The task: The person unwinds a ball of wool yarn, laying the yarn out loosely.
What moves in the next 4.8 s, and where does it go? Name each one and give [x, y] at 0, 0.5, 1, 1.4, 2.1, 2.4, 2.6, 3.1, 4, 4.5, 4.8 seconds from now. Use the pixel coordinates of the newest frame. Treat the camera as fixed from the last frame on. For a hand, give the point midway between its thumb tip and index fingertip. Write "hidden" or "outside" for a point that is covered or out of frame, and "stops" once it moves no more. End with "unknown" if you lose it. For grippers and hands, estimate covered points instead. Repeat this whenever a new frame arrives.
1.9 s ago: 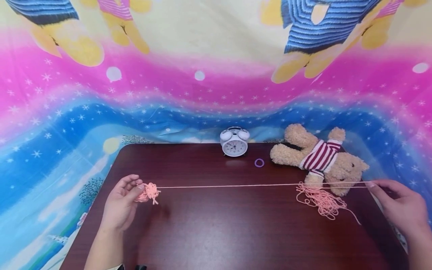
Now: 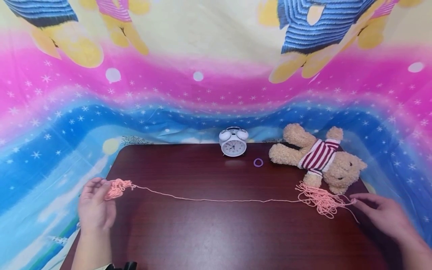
ball of pink wool yarn: [117, 188] [122, 187] [129, 187] [138, 186] [162, 183] [173, 183] [180, 183] [196, 188] [194, 188] [183, 187] [179, 188]
left hand: [103, 179] [108, 178] [116, 177] [126, 175] [152, 171] [163, 170] [170, 171] [188, 175] [184, 176] [174, 175] [170, 175]
right hand: [348, 199] [342, 193] [320, 184] [299, 180] [267, 179] [253, 180] [243, 180] [221, 189] [215, 189] [230, 187] [242, 186]

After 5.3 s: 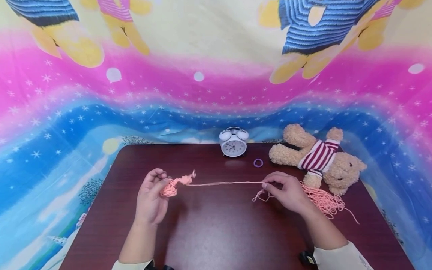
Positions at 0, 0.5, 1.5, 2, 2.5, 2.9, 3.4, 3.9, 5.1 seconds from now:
ball of pink wool yarn: [171, 187] [162, 189] [144, 189] [132, 190] [115, 192] [99, 195] [80, 199] [89, 197] [130, 187]
left hand: [163, 175] [154, 175] [137, 175] [123, 176] [106, 180] [89, 183] [68, 187] [77, 185] [121, 174]
right hand: [259, 184] [277, 183] [319, 186] [341, 188] [351, 190] [356, 193] [362, 194] [355, 194] [308, 185]

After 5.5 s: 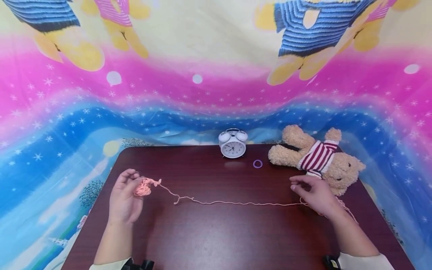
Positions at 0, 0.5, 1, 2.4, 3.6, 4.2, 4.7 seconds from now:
ball of pink wool yarn: [144, 187] [157, 185] [174, 185] [191, 190] [178, 191] [176, 197] [167, 195]
left hand: [136, 173] [150, 172] [169, 171] [186, 177] [174, 178] [173, 182] [164, 181]
right hand: [287, 182] [269, 181] [247, 182] [206, 192] [240, 185] [262, 177] [282, 176]

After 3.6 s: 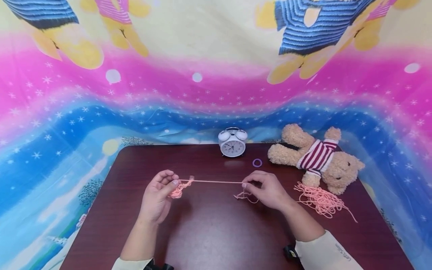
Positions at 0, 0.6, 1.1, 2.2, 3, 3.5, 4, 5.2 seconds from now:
ball of pink wool yarn: [178, 190] [176, 196] [167, 193] [154, 191] [139, 189] [132, 190] [134, 189] [151, 184]
left hand: [173, 177] [173, 181] [164, 180] [149, 178] [132, 177] [124, 179] [126, 177] [144, 172]
right hand: [239, 184] [262, 176] [282, 175] [321, 180] [347, 184] [354, 186] [344, 189] [302, 178]

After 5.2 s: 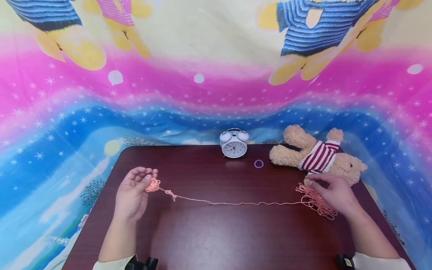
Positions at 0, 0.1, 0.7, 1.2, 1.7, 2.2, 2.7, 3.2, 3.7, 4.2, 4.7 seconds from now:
ball of pink wool yarn: [153, 184] [154, 184] [167, 182] [181, 182] [188, 182] [192, 184] [193, 195] [198, 199] [192, 199] [182, 194] [173, 192]
left hand: [145, 172] [147, 172] [161, 170] [174, 169] [182, 169] [186, 170] [188, 179] [195, 194] [190, 194] [181, 193] [171, 190]
right hand: [304, 179] [297, 178] [262, 179] [231, 187] [213, 194] [207, 200] [213, 191] [220, 188] [236, 189] [256, 188] [284, 185]

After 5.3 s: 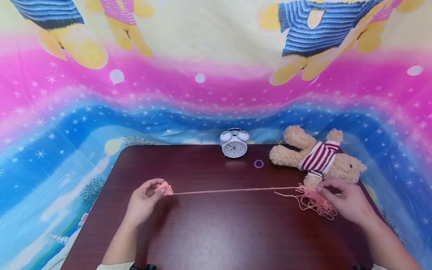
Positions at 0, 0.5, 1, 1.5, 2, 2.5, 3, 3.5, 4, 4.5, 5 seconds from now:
ball of pink wool yarn: [165, 188] [157, 189] [144, 187] [120, 185] [128, 184] [143, 182] [158, 181] [174, 181] [190, 181] [204, 181] [212, 182]
left hand: [161, 185] [153, 183] [137, 183] [114, 184] [121, 184] [136, 180] [151, 179] [167, 180] [184, 180] [198, 180] [206, 180]
right hand: [314, 188] [341, 188] [356, 189] [361, 190] [341, 193] [332, 187] [305, 179] [276, 179] [251, 181] [228, 186] [216, 189]

